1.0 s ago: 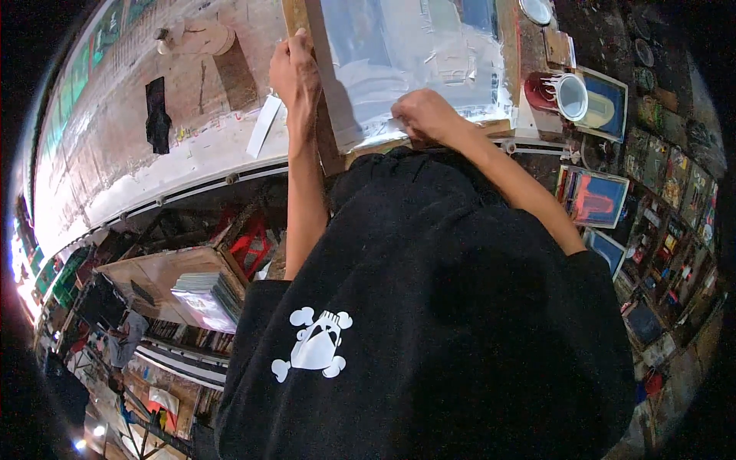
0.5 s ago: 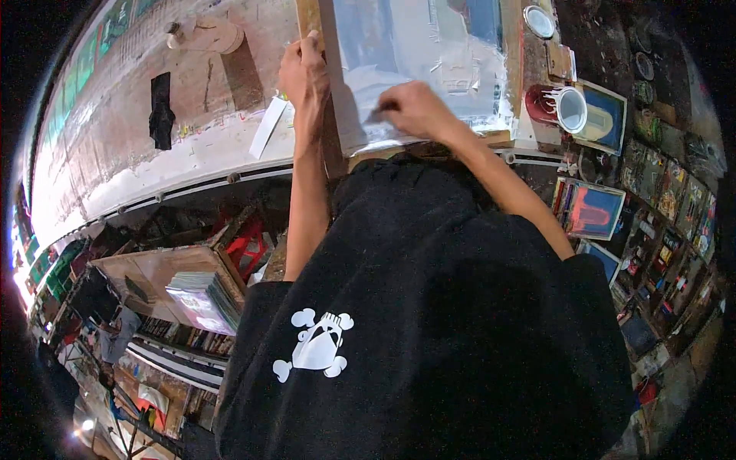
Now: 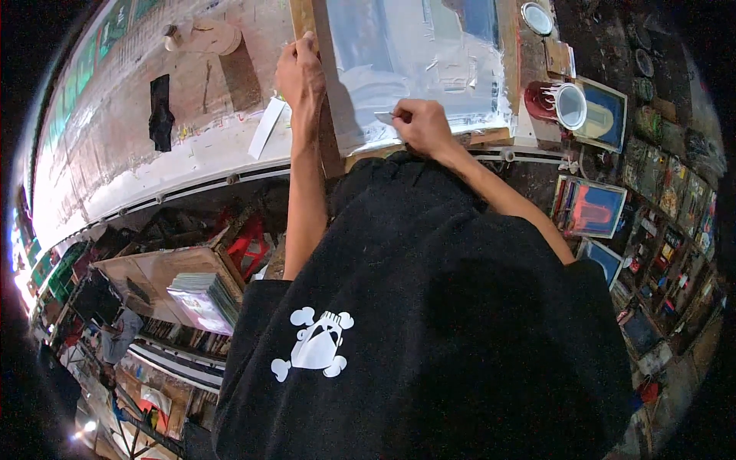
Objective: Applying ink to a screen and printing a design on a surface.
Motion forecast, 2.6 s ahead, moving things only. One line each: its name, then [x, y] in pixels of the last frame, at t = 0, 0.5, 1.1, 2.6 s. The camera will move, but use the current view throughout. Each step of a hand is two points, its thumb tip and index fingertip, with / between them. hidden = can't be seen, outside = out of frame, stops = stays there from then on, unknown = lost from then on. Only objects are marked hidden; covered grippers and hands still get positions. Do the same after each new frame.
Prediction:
small white ink scraper card: [385, 118] [388, 114] [561, 116] [576, 149]
left hand: [305, 36]/[310, 47] [310, 32]/[319, 48] [290, 38]/[304, 48] [291, 38]/[296, 46]
right hand: [395, 117]/[396, 113] [394, 114]/[398, 113] [565, 125]/[565, 120] [578, 152]/[582, 151]

